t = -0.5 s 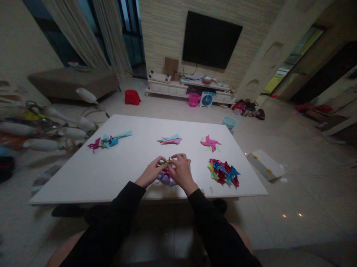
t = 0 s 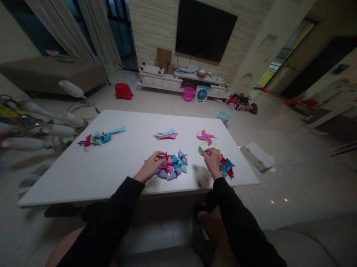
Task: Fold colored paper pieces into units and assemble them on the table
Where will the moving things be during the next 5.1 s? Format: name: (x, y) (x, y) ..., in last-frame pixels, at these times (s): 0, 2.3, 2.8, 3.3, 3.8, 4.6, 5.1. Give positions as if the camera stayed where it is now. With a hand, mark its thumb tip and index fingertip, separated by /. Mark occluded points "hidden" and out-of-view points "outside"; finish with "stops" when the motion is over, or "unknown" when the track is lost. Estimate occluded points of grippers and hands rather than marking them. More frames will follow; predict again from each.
light blue paper airplane: (117, 131) (117, 131) (117, 131) (117, 130) (170, 157) (166, 152) (167, 157)
left hand: (167, 159)/(166, 156) (161, 163)/(164, 158) (126, 152)/(126, 143) (100, 148)/(97, 141) (139, 155)/(140, 150) (158, 155)/(159, 152) (154, 153)/(158, 150)
right hand: (204, 151)/(204, 153) (155, 169)/(147, 156) (90, 150)/(91, 142) (95, 136)/(89, 132) (151, 158)/(160, 151) (156, 161)/(156, 161) (156, 157)/(157, 157)

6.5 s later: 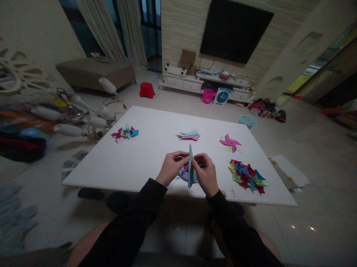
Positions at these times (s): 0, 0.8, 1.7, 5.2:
light blue paper airplane: (191, 166) (192, 167) (182, 168) (192, 132)
left hand: (193, 158)/(192, 156) (192, 157)/(188, 154) (183, 151)/(180, 154) unknown
right hand: (192, 159)/(193, 160) (194, 160)/(191, 160) (191, 167)/(187, 166) (184, 163)/(183, 166)

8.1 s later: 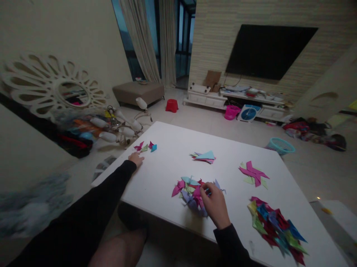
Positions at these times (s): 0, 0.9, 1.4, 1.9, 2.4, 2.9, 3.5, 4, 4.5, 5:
magenta paper crane: (138, 147) (213, 178) (204, 183) (198, 183) (202, 187) (204, 182) (204, 188) (232, 205) (228, 212) (222, 202)
left hand: (145, 158)/(143, 155) (202, 189)/(207, 177) (198, 185)/(200, 184) (192, 184)/(195, 184) (194, 183)/(199, 180) (200, 187)/(200, 187) (202, 187)/(202, 185) (195, 182)/(194, 175) stops
right hand: (202, 187)/(201, 192) (211, 182)/(213, 177) (208, 183)/(207, 183) (214, 185)/(208, 187) (206, 189)/(206, 189) (205, 191)/(205, 189) (209, 190)/(208, 191) (237, 199)/(233, 198) (238, 211)/(233, 209) (228, 201)/(227, 202)

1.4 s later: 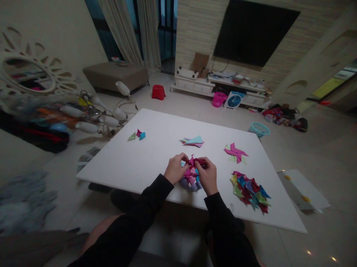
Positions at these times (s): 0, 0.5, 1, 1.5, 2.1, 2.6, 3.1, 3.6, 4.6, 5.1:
magenta paper crane: (192, 162) (188, 162) (191, 164) (192, 160) (192, 165) (217, 179) (214, 185) (209, 178) (212, 178) (214, 179)
left hand: (187, 164)/(189, 163) (182, 163)/(185, 163) (183, 163)/(188, 159) (189, 165)/(189, 165) (191, 164)/(191, 164) (184, 161)/(183, 156) (184, 162)/(184, 158) (181, 161)/(182, 157) (160, 149)/(160, 147) (148, 139)/(145, 139)
right hand: (196, 162)/(195, 162) (201, 162)/(196, 164) (194, 166)/(194, 167) (193, 168)/(194, 166) (197, 166)/(196, 167) (221, 173)/(218, 173) (222, 183)/(218, 182) (213, 177)/(213, 177) (198, 177)/(199, 178) (197, 178)/(196, 178)

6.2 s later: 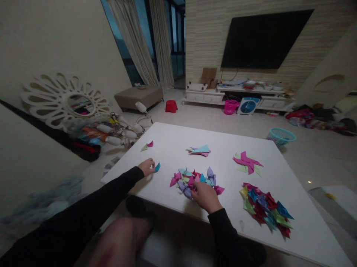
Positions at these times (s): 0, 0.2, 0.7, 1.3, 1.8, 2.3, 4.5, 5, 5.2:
blue folded paper unit: (157, 168) (158, 168) (170, 170) (195, 173) (189, 171) (193, 178) hidden hidden hidden
left hand: (154, 171)/(154, 171) (157, 169)/(156, 168) (168, 170)/(168, 173) (191, 176)/(193, 177) (187, 174)/(190, 175) (190, 179)/(191, 179) (173, 165)/(173, 166) (148, 150)/(146, 149) unknown
right hand: (193, 191)/(193, 190) (193, 190)/(193, 191) (194, 187)/(194, 187) (199, 170)/(197, 174) (193, 172)/(194, 171) (194, 180)/(192, 177) (179, 187)/(174, 165) (183, 185)/(177, 165) (185, 184)/(179, 165)

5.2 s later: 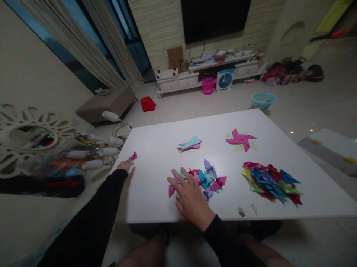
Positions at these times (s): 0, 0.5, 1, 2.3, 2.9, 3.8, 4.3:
light green folded paper unit: (132, 162) (145, 161) (182, 173) (180, 181) (181, 181) (180, 184) (184, 180)
right hand: (181, 197)/(167, 178) (185, 187)/(177, 170) (197, 174)/(194, 168) (184, 186)/(187, 178) (185, 184)/(189, 179) (184, 187)/(189, 181) (187, 182)/(190, 178)

